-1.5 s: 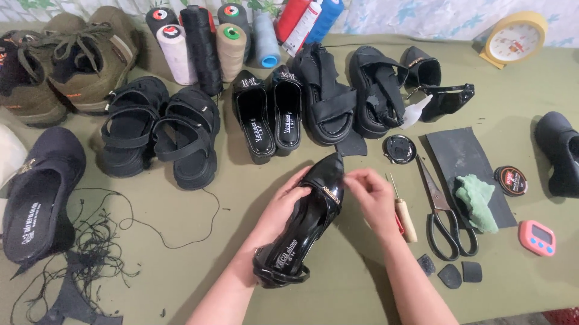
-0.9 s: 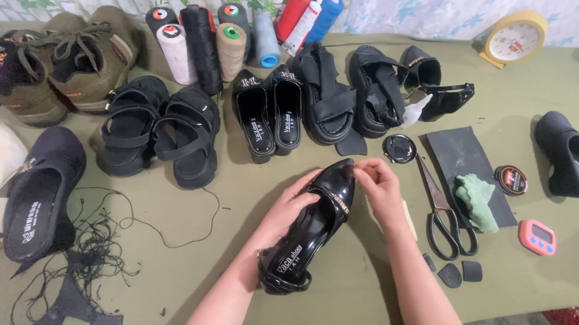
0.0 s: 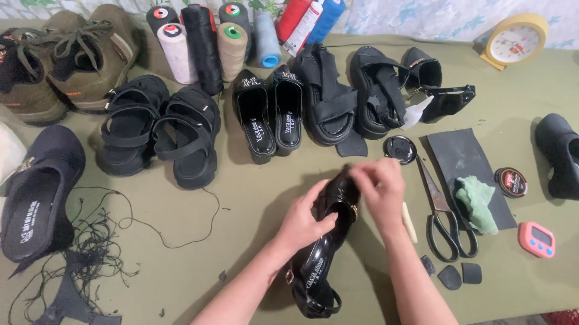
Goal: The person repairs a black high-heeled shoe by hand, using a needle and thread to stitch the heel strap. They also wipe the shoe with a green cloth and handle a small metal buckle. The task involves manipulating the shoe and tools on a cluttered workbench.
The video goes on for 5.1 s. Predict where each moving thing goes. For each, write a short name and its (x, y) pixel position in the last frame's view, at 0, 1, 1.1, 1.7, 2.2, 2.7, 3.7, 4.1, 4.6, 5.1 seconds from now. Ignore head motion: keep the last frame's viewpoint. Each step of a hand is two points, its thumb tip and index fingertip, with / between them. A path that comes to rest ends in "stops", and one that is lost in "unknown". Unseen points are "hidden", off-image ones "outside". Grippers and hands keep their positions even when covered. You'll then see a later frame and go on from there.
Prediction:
black patent high-heeled shoe with ankle strap: (324, 240) (307, 223) (308, 222) (297, 213) (306, 217) (305, 217) (299, 216) stops
small dark polish sponge: (348, 169) (356, 192) (349, 182) (337, 194) (322, 181) (320, 184) (345, 196) (322, 212) (406, 146) (382, 167)
left hand: (337, 219)/(330, 180) (308, 192)/(313, 173) (309, 192)/(314, 174) (296, 183)/(300, 172) (302, 186)/(304, 166) (299, 185)/(300, 168) (297, 180)/(303, 171) (296, 181)/(304, 177) (294, 180)/(304, 179) (294, 178)/(309, 181)
right hand: (351, 170)/(354, 167) (358, 186)/(361, 190) (355, 184)/(355, 183) (340, 198)/(345, 193) (329, 182)/(329, 179) (331, 190)/(327, 186) (352, 195)/(349, 193) (330, 217)/(327, 213) (407, 156)/(412, 146) (391, 172)/(389, 167)

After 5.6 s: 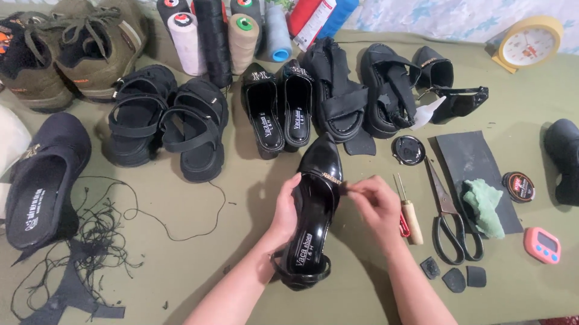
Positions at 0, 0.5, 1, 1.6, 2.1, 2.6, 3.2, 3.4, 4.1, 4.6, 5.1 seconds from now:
black patent high-heeled shoe with ankle strap: (312, 214) (328, 222) (319, 218) (343, 231) (336, 227) (329, 217) (330, 217) (335, 230) (321, 216) (305, 210) (306, 209)
small dark polish sponge: (344, 189) (335, 180) (339, 187) (338, 191) (370, 173) (423, 149) (352, 194) (325, 212) (361, 182) (321, 215) (342, 196)
left hand: (303, 178)/(318, 175) (330, 179)/(329, 165) (316, 178)/(319, 162) (348, 214)/(332, 168) (345, 209)/(327, 165) (327, 190)/(323, 169) (323, 175)/(323, 160) (333, 180)/(327, 160) (309, 174)/(334, 177) (298, 161)/(325, 165) (296, 168)/(303, 166)
right hand: (344, 193)/(347, 187) (344, 181)/(342, 179) (343, 191)/(341, 188) (345, 190)/(347, 187) (374, 176)/(373, 174) (424, 154)/(428, 148) (360, 201)/(360, 195) (334, 216)/(332, 212) (370, 184)/(366, 184) (327, 217)/(328, 210) (345, 203)/(346, 196)

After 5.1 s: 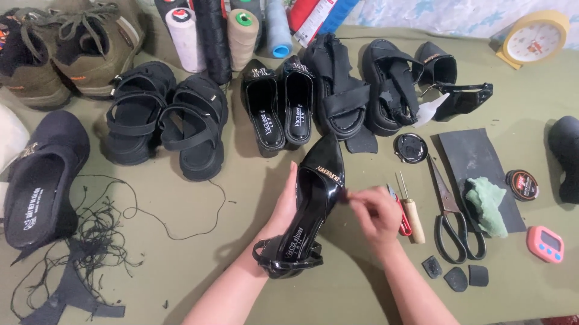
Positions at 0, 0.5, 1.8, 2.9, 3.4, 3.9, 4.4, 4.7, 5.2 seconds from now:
black patent high-heeled shoe with ankle strap: (308, 209) (307, 210) (321, 214) (344, 226) (343, 230) (335, 232) (326, 235) (319, 226) (318, 223)
small dark polish sponge: (344, 196) (335, 195) (374, 163) (356, 169) (386, 149) (373, 157) (386, 162) (380, 161) (365, 179)
left hand: (297, 168)/(305, 166) (296, 163)/(308, 168) (317, 175)/(345, 181) (353, 200)/(333, 180) (353, 208)/(345, 191) (340, 204)/(348, 177) (333, 206)/(354, 182) (326, 200)/(336, 176) (327, 193)/(337, 175)
right hand: (347, 203)/(348, 197) (343, 198)/(344, 193) (375, 166)/(378, 161) (362, 165)/(365, 163) (388, 149)/(389, 149) (382, 153)/(377, 154) (395, 158)/(392, 161) (391, 159)/(388, 161) (365, 176)/(365, 176)

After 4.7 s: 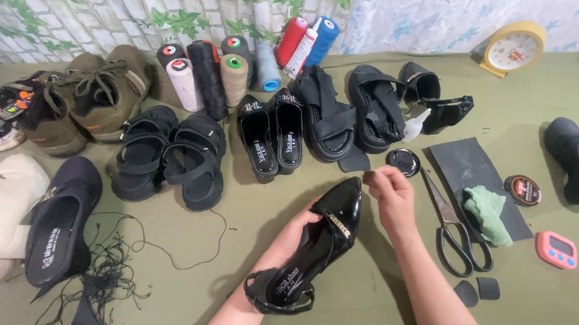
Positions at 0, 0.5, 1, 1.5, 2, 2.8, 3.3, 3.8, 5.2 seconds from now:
small dark polish sponge: (366, 178) (352, 196) (345, 197) (348, 189) (405, 166) (333, 198) (343, 188) (331, 194) (338, 199)
left hand: (321, 220)/(330, 195) (317, 212)/(327, 194) (319, 212)/(325, 187) (324, 219)/(323, 189) (322, 215)/(322, 187) (323, 213)/(321, 188) (328, 215)/(323, 188) (327, 214)/(323, 188) (311, 205)/(312, 177)
right hand: (377, 175)/(374, 177) (352, 193)/(352, 193) (343, 198)/(344, 196) (346, 191)/(347, 189) (414, 168)/(415, 163) (337, 197)/(336, 194) (345, 186)/(348, 186) (339, 192)/(342, 191) (343, 190)/(345, 191)

